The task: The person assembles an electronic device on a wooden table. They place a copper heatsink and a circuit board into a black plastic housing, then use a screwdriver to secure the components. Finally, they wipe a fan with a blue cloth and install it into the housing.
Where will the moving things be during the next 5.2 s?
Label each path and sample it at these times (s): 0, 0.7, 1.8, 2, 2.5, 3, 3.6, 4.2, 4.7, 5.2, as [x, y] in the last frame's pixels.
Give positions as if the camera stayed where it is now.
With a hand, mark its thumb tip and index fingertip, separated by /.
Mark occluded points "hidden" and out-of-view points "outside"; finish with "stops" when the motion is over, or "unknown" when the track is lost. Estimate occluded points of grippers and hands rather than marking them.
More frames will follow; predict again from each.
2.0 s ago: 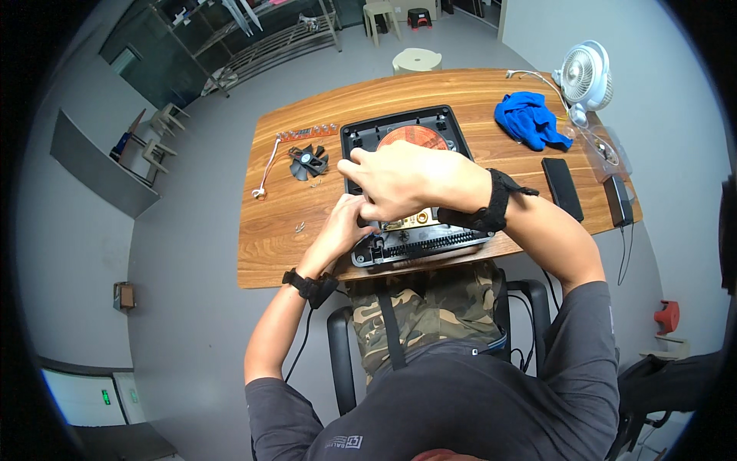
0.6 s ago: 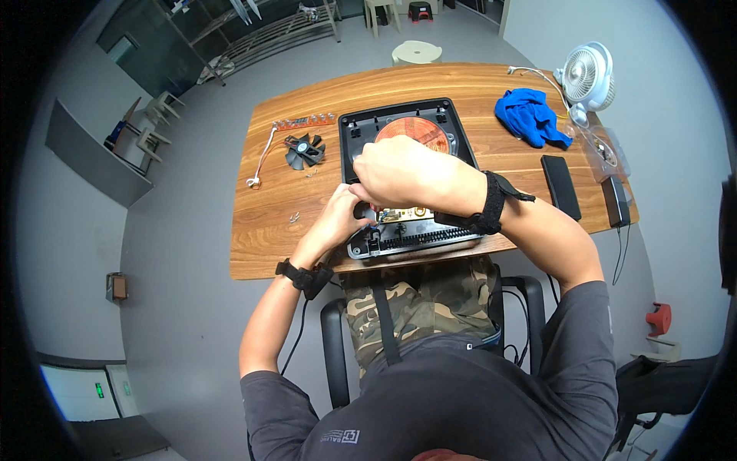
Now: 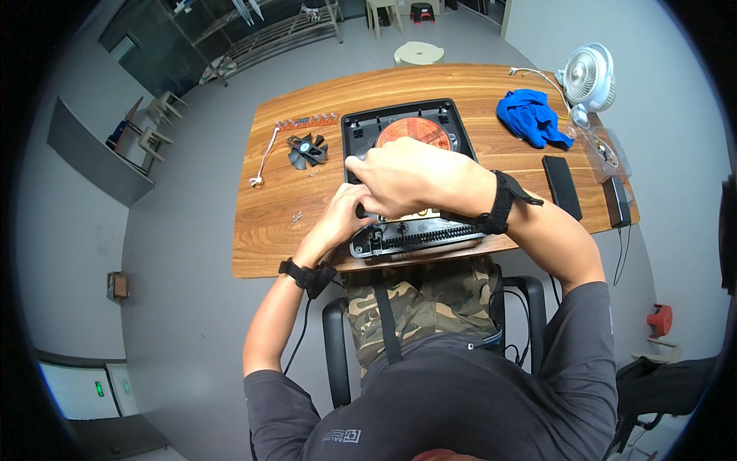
red-handled screwdriver: hidden hidden hidden hidden hidden hidden [364, 186] [370, 143] [373, 140] [377, 141]
left hand: [375, 222]/[374, 199] [374, 228]/[375, 201] [313, 176]/[312, 170] [315, 176]/[312, 171] [314, 172]/[311, 172] [316, 181]/[313, 180] [333, 192]/[334, 193] [332, 172]/[336, 171] [328, 169]/[335, 173] [327, 171]/[337, 178]
right hand: [368, 191]/[375, 173] [372, 204]/[367, 185] [362, 199]/[376, 182] [362, 199]/[376, 181] [371, 189]/[382, 187] [362, 202]/[380, 185] [358, 171]/[380, 158] [374, 123]/[392, 119] [379, 117]/[392, 117] [385, 118]/[397, 124]

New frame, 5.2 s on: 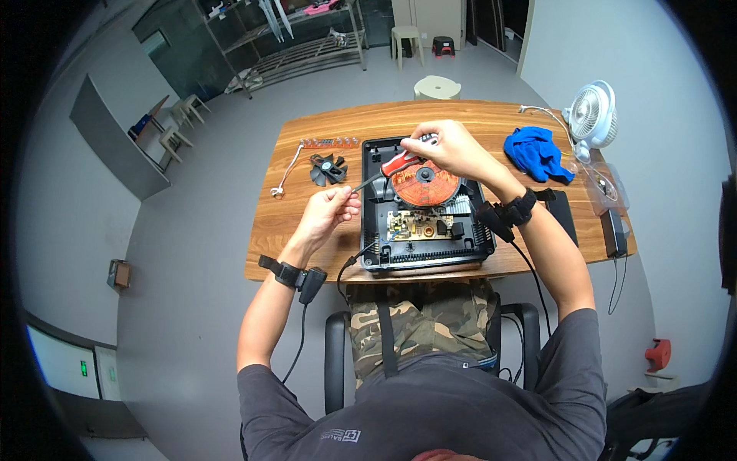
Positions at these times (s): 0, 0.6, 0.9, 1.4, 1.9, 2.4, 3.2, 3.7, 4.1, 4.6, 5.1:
red-handled screwdriver: [394, 165] [394, 168] [393, 169] [405, 166] [424, 172] [415, 182] [399, 194] [395, 193] [385, 197] stops
small silver screw: [350, 191] [351, 193] [351, 194] [364, 191] [389, 195] [387, 203] hidden hidden hidden hidden hidden
left hand: [346, 188]/[354, 196] [345, 187]/[361, 197] [346, 188]/[361, 201] [364, 216]/[366, 201] [385, 246]/[389, 211] stops
right hand: [403, 145]/[412, 151] [407, 148]/[414, 155] [406, 150]/[413, 156] [418, 150]/[426, 151] [434, 157]/[444, 155] [423, 171]/[433, 162] [398, 188]/[409, 174] [391, 192]/[403, 177] [384, 186]/[383, 169] [380, 178]/[394, 164] [379, 171]/[385, 151]

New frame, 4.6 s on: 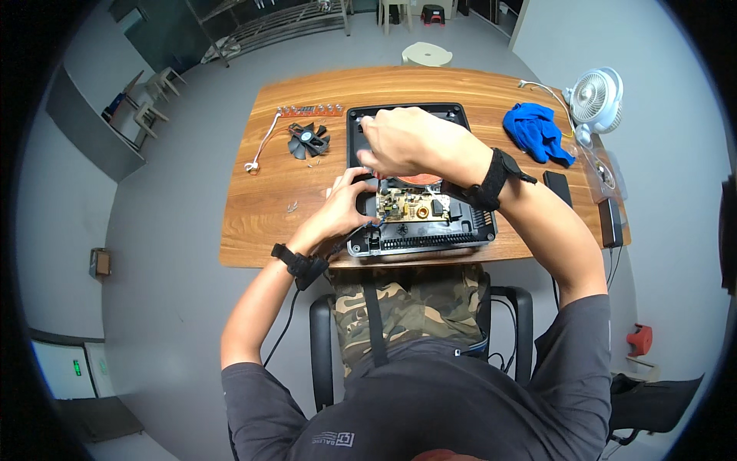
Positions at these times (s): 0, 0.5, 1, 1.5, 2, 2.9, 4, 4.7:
right hand: [370, 153]/[386, 136] [368, 145]/[375, 121] [370, 156]/[378, 128] [375, 154]/[374, 126] [373, 162]/[383, 134] [365, 158]/[369, 131] [372, 168]/[371, 144] [368, 169]/[383, 158]

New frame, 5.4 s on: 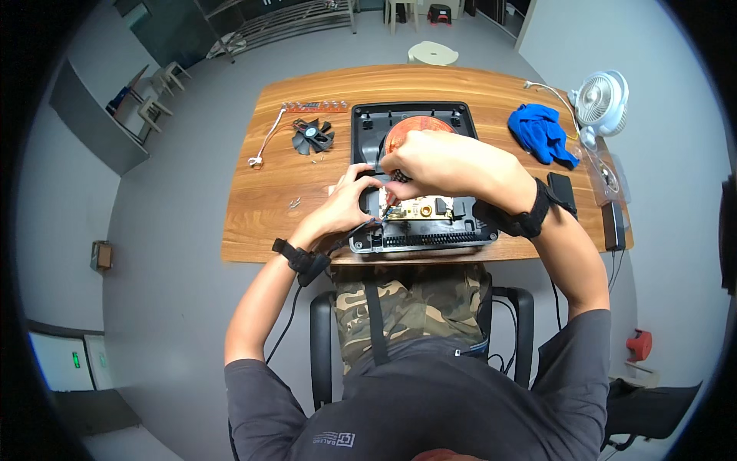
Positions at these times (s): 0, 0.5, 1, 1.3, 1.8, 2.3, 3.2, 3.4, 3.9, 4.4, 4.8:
red-handled screwdriver: [393, 194] [385, 193] [377, 198] [377, 195] [369, 199] [369, 203] [383, 154] [452, 132] [527, 152] [518, 170] [520, 167]
left hand: [377, 223]/[378, 186] [379, 224]/[382, 188] [381, 223]/[383, 187] [381, 223]/[384, 187] [381, 223]/[383, 188] [380, 222]/[384, 187] [375, 221]/[379, 186] [377, 222]/[380, 186] [374, 222]/[376, 187] [372, 222]/[375, 186] [368, 208]/[369, 178]
right hand: [391, 194]/[405, 177] [396, 194]/[398, 174] [394, 191]/[397, 173] [395, 187]/[398, 169] [387, 192]/[382, 168] [374, 183]/[392, 165] [394, 160]/[407, 137] [463, 135]/[471, 121] [527, 155]/[535, 154] [513, 182]/[524, 178] [507, 167]/[520, 168]

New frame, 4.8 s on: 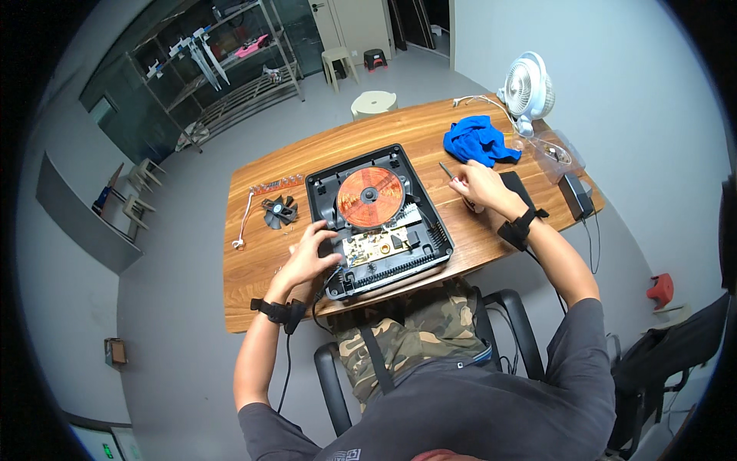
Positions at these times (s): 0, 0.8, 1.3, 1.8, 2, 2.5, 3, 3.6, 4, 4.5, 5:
round copper coil: [370, 196] [368, 196] [370, 199] [375, 223] [377, 224] [376, 228] stops
left hand: [338, 261]/[333, 236] [345, 218]/[337, 203] [351, 228]/[340, 219] [354, 247]/[346, 254] [355, 249]/[346, 256] [354, 253]/[344, 264] stops
right hand: [450, 186]/[462, 182] [393, 186]/[401, 176] [396, 183]/[400, 182] [399, 199]/[399, 196] [400, 200]/[400, 196] [406, 200]/[400, 198] [409, 203]/[400, 195] [406, 206]/[402, 200] [403, 203]/[398, 199] [404, 203]/[399, 200] [408, 210]/[404, 206]

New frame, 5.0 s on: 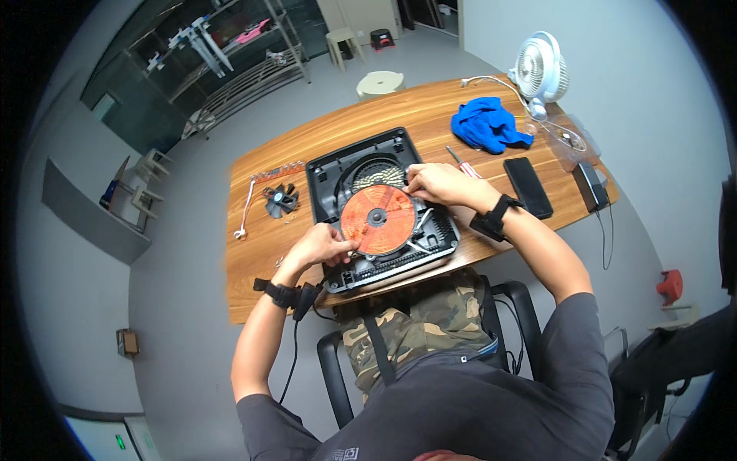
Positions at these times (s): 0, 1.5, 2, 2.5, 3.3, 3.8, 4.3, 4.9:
red-handled screwdriver: [465, 167] [465, 167] [467, 170] [465, 171] [462, 170] [416, 172] [387, 214] [389, 216]
small silver screw: hidden hidden hidden hidden hidden [321, 209] [332, 214] [335, 216]
left hand: [357, 244]/[343, 256] [285, 221]/[285, 217] [289, 222]/[285, 221] [290, 225]/[286, 224] [284, 228]/[279, 227] [314, 209]/[317, 209] [326, 217]/[330, 211] [331, 219]/[335, 213]
right hand: [414, 198]/[409, 193] [458, 166]/[461, 162] [467, 185]/[479, 172] [468, 185]/[477, 172] [467, 184]/[475, 172] [434, 183]/[433, 168] [412, 221]/[407, 203] [415, 224]/[411, 206]

